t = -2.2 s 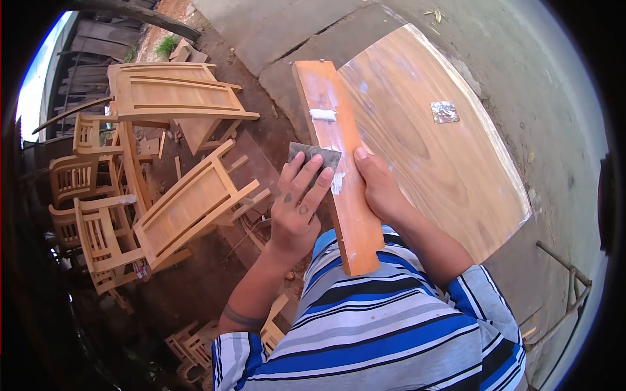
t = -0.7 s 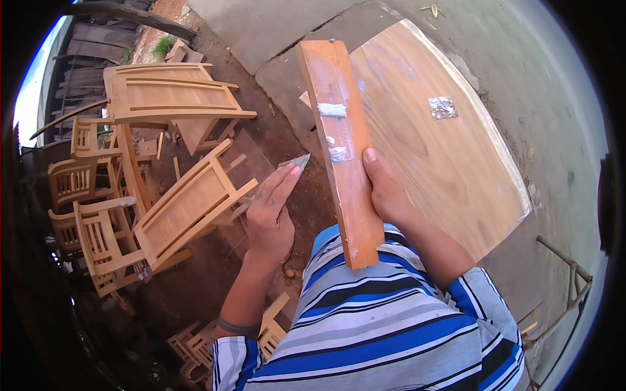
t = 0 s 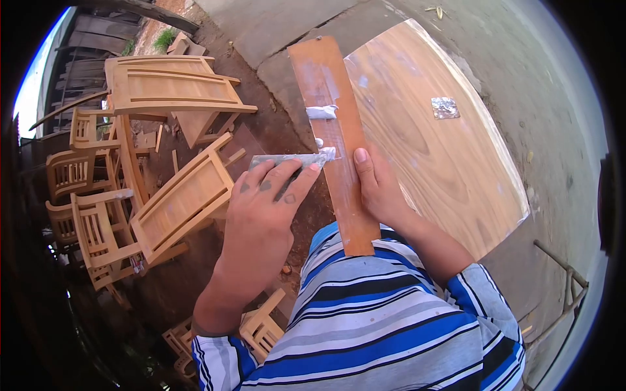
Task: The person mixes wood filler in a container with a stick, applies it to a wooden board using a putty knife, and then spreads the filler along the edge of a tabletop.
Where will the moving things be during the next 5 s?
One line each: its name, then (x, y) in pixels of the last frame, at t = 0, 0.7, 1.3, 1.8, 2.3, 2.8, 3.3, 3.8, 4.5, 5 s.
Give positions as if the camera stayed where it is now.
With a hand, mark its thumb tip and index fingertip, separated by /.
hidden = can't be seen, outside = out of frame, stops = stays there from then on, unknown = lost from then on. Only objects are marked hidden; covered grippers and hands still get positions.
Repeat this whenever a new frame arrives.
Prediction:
curved orange wooden board: (340, 147) (347, 144) (349, 141) (355, 141) (354, 141) (358, 139) (357, 145) (344, 151) (338, 147) (357, 144)
metal putty scraper blade: (284, 162) (300, 158) (306, 156) (304, 151) (314, 151) (312, 154) (311, 162) (292, 165) (327, 175) (315, 175)
left hand: (285, 202)/(314, 166) (308, 195)/(329, 163) (311, 185)/(333, 157) (316, 184)/(335, 153) (327, 188)/(347, 160) (318, 189)/(339, 161) (300, 180)/(326, 144) (291, 199)/(310, 179) (292, 199)/(331, 171) (304, 193)/(327, 157)
right hand: (361, 148)/(354, 157) (365, 146)/(362, 156) (367, 145)/(364, 155) (374, 145)/(367, 153) (373, 143)/(366, 155) (377, 141)/(368, 150) (380, 136)/(354, 147) (368, 143)/(340, 156) (363, 157)/(357, 160) (379, 139)/(360, 150)

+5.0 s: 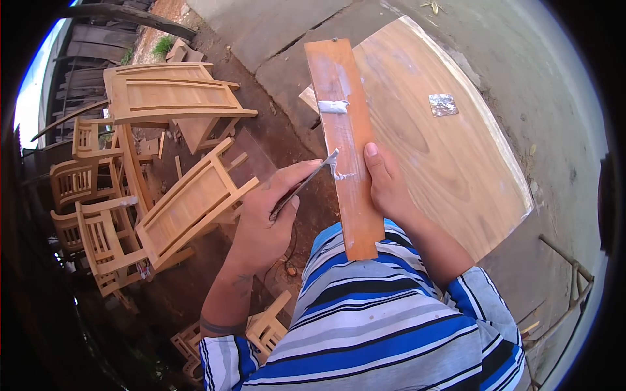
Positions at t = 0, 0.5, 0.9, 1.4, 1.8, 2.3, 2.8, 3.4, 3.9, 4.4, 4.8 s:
curved orange wooden board: (348, 149) (334, 158) (346, 152) (340, 166) (340, 150) (346, 151) (348, 146) (350, 144) (346, 143) stops
metal putty scraper blade: (304, 183) (278, 168) (314, 217) (284, 179) (284, 174) (296, 159) (302, 169) (301, 172) (294, 159) (293, 171) (289, 161)
left hand: (294, 201)/(315, 165) (267, 186)/(284, 151) (303, 228)/(331, 201) (283, 207)/(301, 184) (295, 215)/(315, 181) (301, 196)/(324, 163) (312, 203)/(330, 173) (307, 208)/(327, 178) (301, 199)/(325, 169) (294, 205)/(324, 178) (300, 196)/(323, 167)
right hand: (370, 143)/(352, 155) (355, 149)/(331, 164) (365, 144)/(343, 160) (356, 151)/(335, 170) (361, 153)/(353, 163) (365, 151)/(361, 160) (367, 147)/(363, 157) (368, 145)/(364, 154) (363, 148)/(362, 155) (361, 149)/(359, 157) (361, 152)/(359, 159)

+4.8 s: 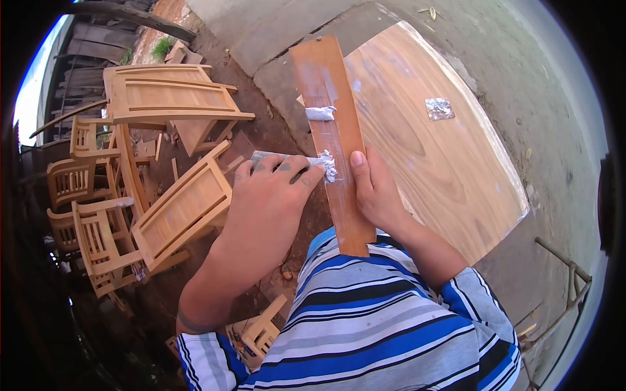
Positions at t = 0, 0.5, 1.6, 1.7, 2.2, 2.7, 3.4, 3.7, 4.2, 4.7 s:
curved orange wooden board: (338, 147) (342, 143) (344, 148) (342, 147) (329, 151) (332, 151) (326, 169) (332, 146) (330, 155) (332, 156)
metal putty scraper blade: (285, 159) (288, 150) (293, 175) (300, 171) (296, 179) (289, 191) (296, 180) (281, 181) (306, 159) (327, 187)
left hand: (295, 194)/(318, 166) (306, 187)/(320, 160) (280, 192)/(308, 155) (290, 188)/(310, 154) (302, 216)/(318, 202) (273, 202)/(304, 171) (307, 218)/(319, 202) (272, 220)/(290, 187) (277, 202)/(310, 162) (293, 211)/(331, 187)
right hand: (356, 152)/(354, 160) (360, 153)/(358, 158) (364, 138)/(341, 152) (363, 136)/(337, 151) (350, 135)/(323, 153) (352, 140)/(329, 163) (346, 149)/(322, 173) (350, 147)/(348, 162) (350, 160)/(346, 165) (352, 156)/(355, 164)

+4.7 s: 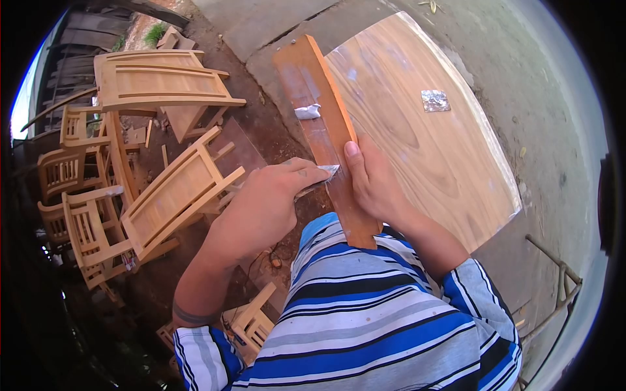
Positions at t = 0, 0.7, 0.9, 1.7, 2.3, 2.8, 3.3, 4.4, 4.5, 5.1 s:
curved orange wooden board: (329, 142) (323, 143) (329, 135) (330, 127) (338, 139) (349, 125) (344, 125) (415, 169) (420, 178) (431, 167)
metal putty scraper blade: (323, 174) (281, 149) (274, 161) (312, 171) (321, 161) (306, 213) (310, 141) (313, 141) (315, 142) (339, 138)
left hand: (287, 199)/(327, 175) (280, 184)/(299, 160) (261, 191)/(276, 161) (284, 207)/(312, 173) (297, 195)/(324, 168) (291, 224)/(329, 197) (295, 180)/(329, 147) (305, 139)/(320, 124) (308, 139)/(321, 127) (333, 142)/(341, 134)
right hand: (350, 143)/(352, 151) (347, 124)/(322, 145) (352, 122)/(327, 142) (349, 126)/(345, 138) (360, 120)/(336, 139) (372, 111)/(349, 124) (364, 126)/(358, 137) (428, 170)/(413, 170) (430, 178)/(416, 178) (438, 175)/(430, 172)

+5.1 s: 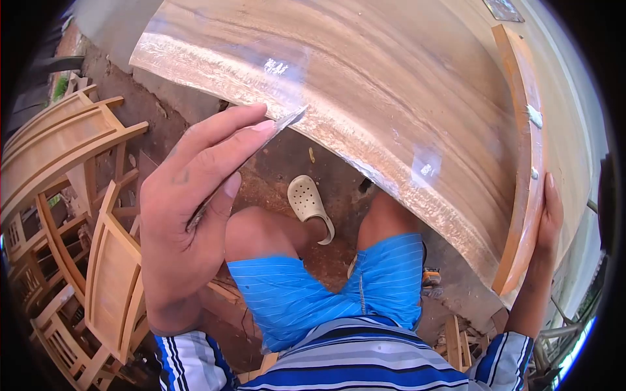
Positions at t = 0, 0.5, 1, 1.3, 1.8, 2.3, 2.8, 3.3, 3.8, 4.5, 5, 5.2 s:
curved orange wooden board: (529, 156) (525, 167) (519, 169) (517, 169) (519, 184) (519, 182) (519, 182) (520, 182) (518, 181) (517, 182) (504, 214) (468, 238)
metal putty scraper blade: (256, 147) (318, 139) (303, 147) (293, 152) (307, 162) (337, 169) (364, 151) (362, 177) (326, 154) (280, 163) (416, 276) (525, 338)
left hand: (238, 176)/(263, 123) (300, 185)/(316, 143) (319, 175)/(330, 143) (316, 178)/(324, 149) (282, 186)/(305, 135) (314, 194)/(344, 143) (324, 203)/(360, 149) (362, 241)/(392, 179) (296, 178)/(326, 124) (286, 183)/(268, 130) (396, 312)/(422, 222) (460, 349)/(516, 367)
right hand: (551, 177)/(531, 169) (549, 181)/(533, 160) (543, 188)/(542, 145) (541, 187)/(539, 147) (544, 193)/(542, 146) (541, 192)/(538, 144) (540, 192)/(538, 145) (539, 192)/(539, 146) (540, 192)/(536, 144) (540, 191)/(536, 143) (535, 212)/(507, 185) (510, 210)/(469, 204)

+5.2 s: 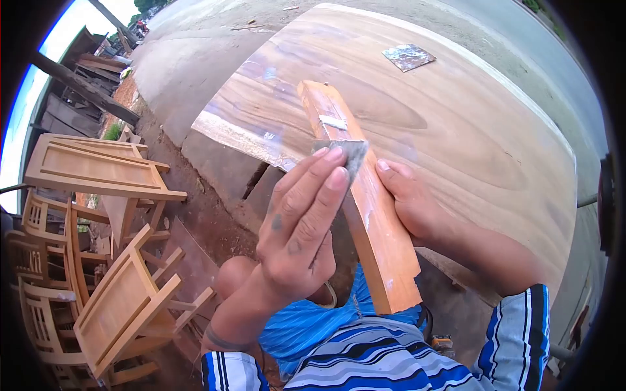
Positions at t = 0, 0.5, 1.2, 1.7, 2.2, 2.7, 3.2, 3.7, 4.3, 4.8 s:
curved orange wooden board: (364, 191) (429, 145) (430, 161) (428, 160) (426, 159) (430, 163) (409, 172) (425, 158) stops
metal putty scraper blade: (344, 158) (261, 197) (270, 186) (266, 178) (262, 169) (305, 168) (395, 184) (295, 165) (298, 175) (290, 163)
left hand: (327, 207)/(341, 167) (266, 212)/(262, 180) (269, 193)/(268, 167) (264, 186)/(269, 159) (257, 181)/(264, 157) (299, 182)/(312, 143) (361, 218)/(398, 189) (267, 190)/(289, 162) (276, 204)/(298, 173) (269, 180)/(290, 159)
right hand: (379, 158)/(355, 169) (447, 136)/(427, 142) (445, 147)/(428, 143) (443, 150)/(430, 143) (446, 150)/(432, 143) (450, 147)/(437, 142) (428, 160)/(414, 149) (442, 139)/(430, 135) (447, 144)/(438, 134) (448, 144)/(440, 135)

